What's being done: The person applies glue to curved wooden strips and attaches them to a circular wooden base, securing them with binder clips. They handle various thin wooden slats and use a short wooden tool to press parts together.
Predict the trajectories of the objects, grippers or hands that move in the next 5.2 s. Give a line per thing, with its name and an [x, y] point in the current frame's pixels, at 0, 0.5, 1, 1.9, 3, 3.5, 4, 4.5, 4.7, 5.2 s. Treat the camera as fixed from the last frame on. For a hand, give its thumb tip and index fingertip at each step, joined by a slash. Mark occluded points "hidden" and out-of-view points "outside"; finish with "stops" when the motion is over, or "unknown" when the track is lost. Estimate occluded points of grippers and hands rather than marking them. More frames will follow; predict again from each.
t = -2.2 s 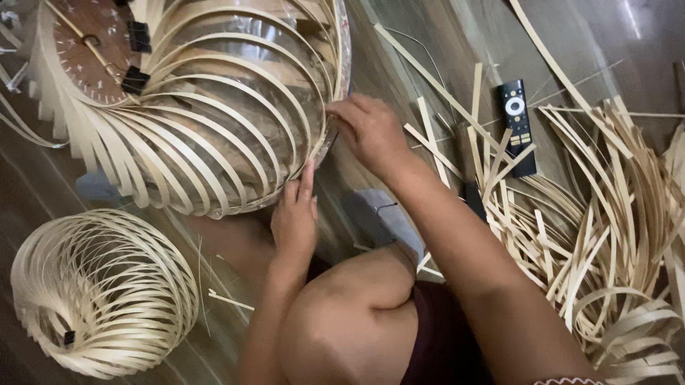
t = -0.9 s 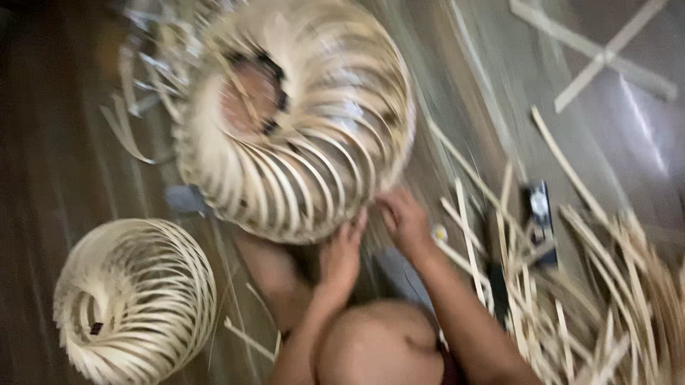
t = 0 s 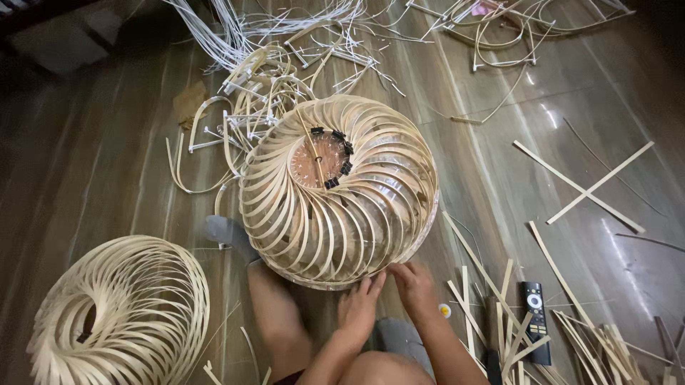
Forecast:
large spiral wooden-strip frame on round base with binder clips: [338, 192] [337, 193] [335, 180] [339, 174] [338, 185] [336, 175] stops
left hand: [368, 300]/[381, 271] [368, 298]/[381, 273] [370, 308]/[374, 286] [374, 299]/[375, 269] [375, 299]/[380, 267] [377, 294]/[386, 265] [379, 295]/[381, 263] [375, 285]/[386, 256] [373, 285]/[385, 257] [382, 305]/[385, 270]
right hand: [394, 273]/[391, 266] [392, 275]/[388, 269] [391, 268]/[389, 257] [406, 261]/[401, 245] [396, 255]/[400, 253] [393, 253]/[400, 246] [395, 249]/[397, 242] [402, 249]/[403, 241] [407, 251]/[408, 243] [395, 249]/[399, 241]

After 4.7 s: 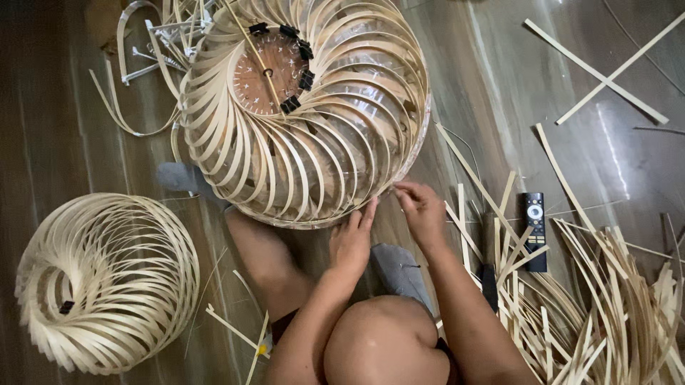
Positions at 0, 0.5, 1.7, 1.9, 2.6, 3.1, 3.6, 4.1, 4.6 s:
small glue bottle with yellow nozzle: [439, 234] [439, 234] [439, 234] [439, 234] [413, 223] [419, 231] [415, 217] stops
left hand: [362, 230]/[373, 200] [372, 250]/[374, 215] [363, 236]/[368, 203] [364, 236]/[369, 201] [357, 224]/[373, 203] [363, 202]/[370, 191] [363, 208]/[374, 189] stops
right hand: [397, 193]/[397, 183] [383, 193]/[387, 183] [456, 230]/[457, 220] [431, 249]/[440, 226] [417, 237]/[422, 218] [419, 246]/[426, 227] [417, 230]/[426, 210] stops

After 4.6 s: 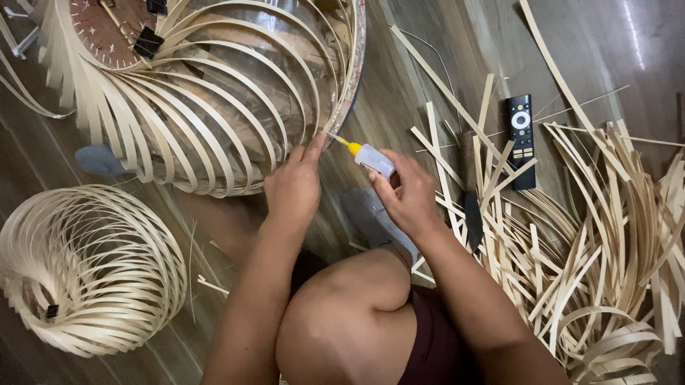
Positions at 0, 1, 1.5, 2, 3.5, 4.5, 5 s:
large spiral wooden-strip frame on round base with binder clips: [201, 56] [194, 38] [201, 47] [225, 39] [204, 29] [196, 41] [208, 28]
small glue bottle with yellow nozzle: [371, 159] [420, 165] [425, 143] stops
left hand: [308, 163]/[319, 135] [314, 168]/[321, 132] [325, 160]/[327, 126] [343, 143]/[342, 112] [350, 142]/[343, 116] [337, 181]/[333, 168] [263, 169]/[266, 158]
right hand: [373, 173]/[381, 150] [415, 170]/[423, 153] [427, 183]/[431, 167] unknown

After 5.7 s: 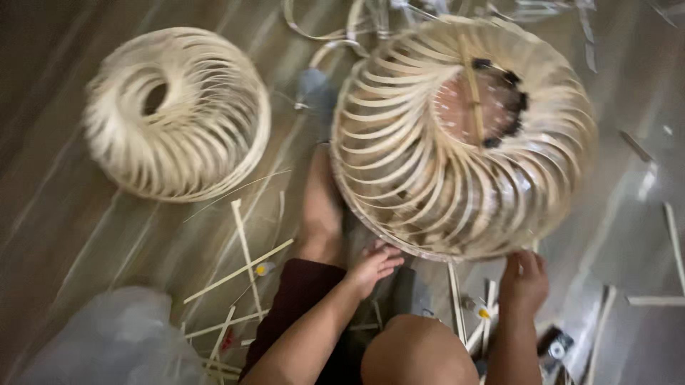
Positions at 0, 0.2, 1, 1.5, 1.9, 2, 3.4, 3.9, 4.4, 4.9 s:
large spiral wooden-strip frame on round base with binder clips: [463, 139] [475, 145] [476, 140] [476, 138] [469, 138] [472, 140] [480, 138] [487, 136] stops
left hand: [386, 248]/[389, 239] [385, 251]/[384, 242] [435, 276]/[448, 266] [454, 283]/[482, 256] [448, 276]/[476, 256] [448, 282]/[477, 259] [428, 267]/[456, 250] [427, 263]/[452, 246] [425, 261]/[454, 244] [417, 262]/[448, 244]
right hand: [513, 253]/[516, 252] [515, 258]/[518, 256] [516, 266]/[519, 255] [497, 257]/[500, 261] [496, 257]/[498, 264] [498, 259]/[498, 264] [474, 258]/[474, 264] [471, 254]/[469, 260] [479, 253]/[486, 250] [478, 251]/[488, 246]

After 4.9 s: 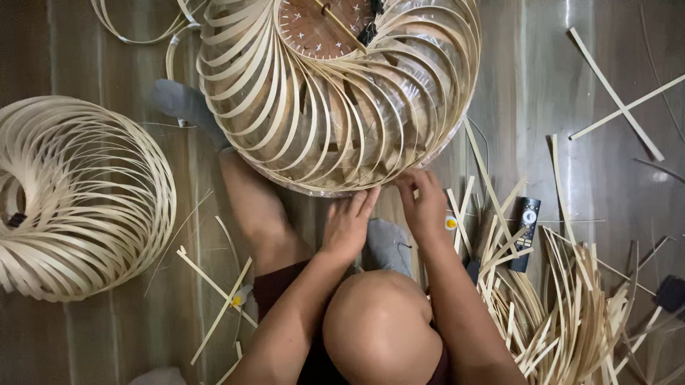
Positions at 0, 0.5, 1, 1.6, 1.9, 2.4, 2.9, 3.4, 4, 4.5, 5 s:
large spiral wooden-strip frame on round base with binder clips: [338, 59] [337, 62] [335, 62] [335, 55] [336, 54] [341, 57] [341, 50] [331, 52] [351, 52] stops
small glue bottle with yellow nozzle: [451, 222] [451, 222] [451, 222] [451, 222] [451, 222] [451, 222] [451, 222] [451, 222] [447, 208] [478, 167] [478, 175]
left hand: [360, 218]/[374, 186] [356, 217]/[371, 187] [354, 219]/[369, 189] [363, 211]/[374, 184] [357, 211]/[374, 183] [359, 211]/[375, 182] [362, 209]/[378, 181] [358, 210]/[380, 179] [367, 207]/[387, 178] [365, 206]/[384, 173] [367, 204]/[384, 171]
right hand: [398, 181]/[402, 170] [395, 177]/[398, 171] [393, 178]/[397, 174] [392, 178]/[398, 172] [410, 183]/[413, 174] [403, 179]/[406, 171] [396, 171]/[401, 166] [463, 229]/[477, 222] [425, 211]/[444, 201] [466, 169]/[475, 162] [466, 174]/[470, 169]

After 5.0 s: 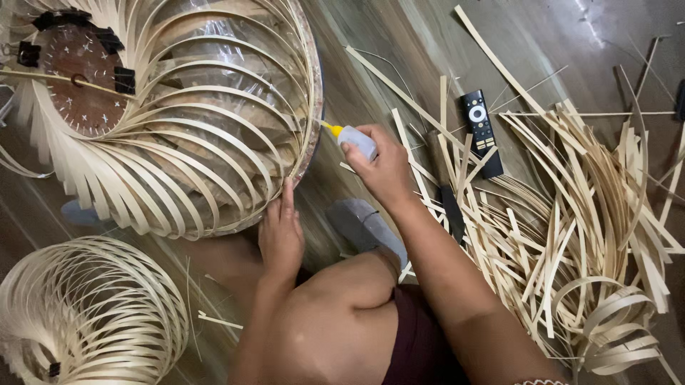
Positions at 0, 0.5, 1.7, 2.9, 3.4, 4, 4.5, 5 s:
small glue bottle with yellow nozzle: [354, 141] [353, 139] [353, 159] [396, 171] [390, 175] stops
left hand: [295, 215]/[285, 180] [295, 215]/[284, 181] [295, 216]/[286, 182] [296, 218]/[281, 182] [295, 217]/[280, 182] [293, 217]/[282, 183] [294, 218]/[278, 184] [278, 210]/[273, 182]
right hand: [345, 145]/[355, 133] [344, 145]/[353, 133] [343, 165]/[351, 151] [396, 181]/[397, 160] [303, 168]/[294, 155] [297, 160]/[296, 151] [285, 177]/[283, 167] [308, 186]/[305, 159]

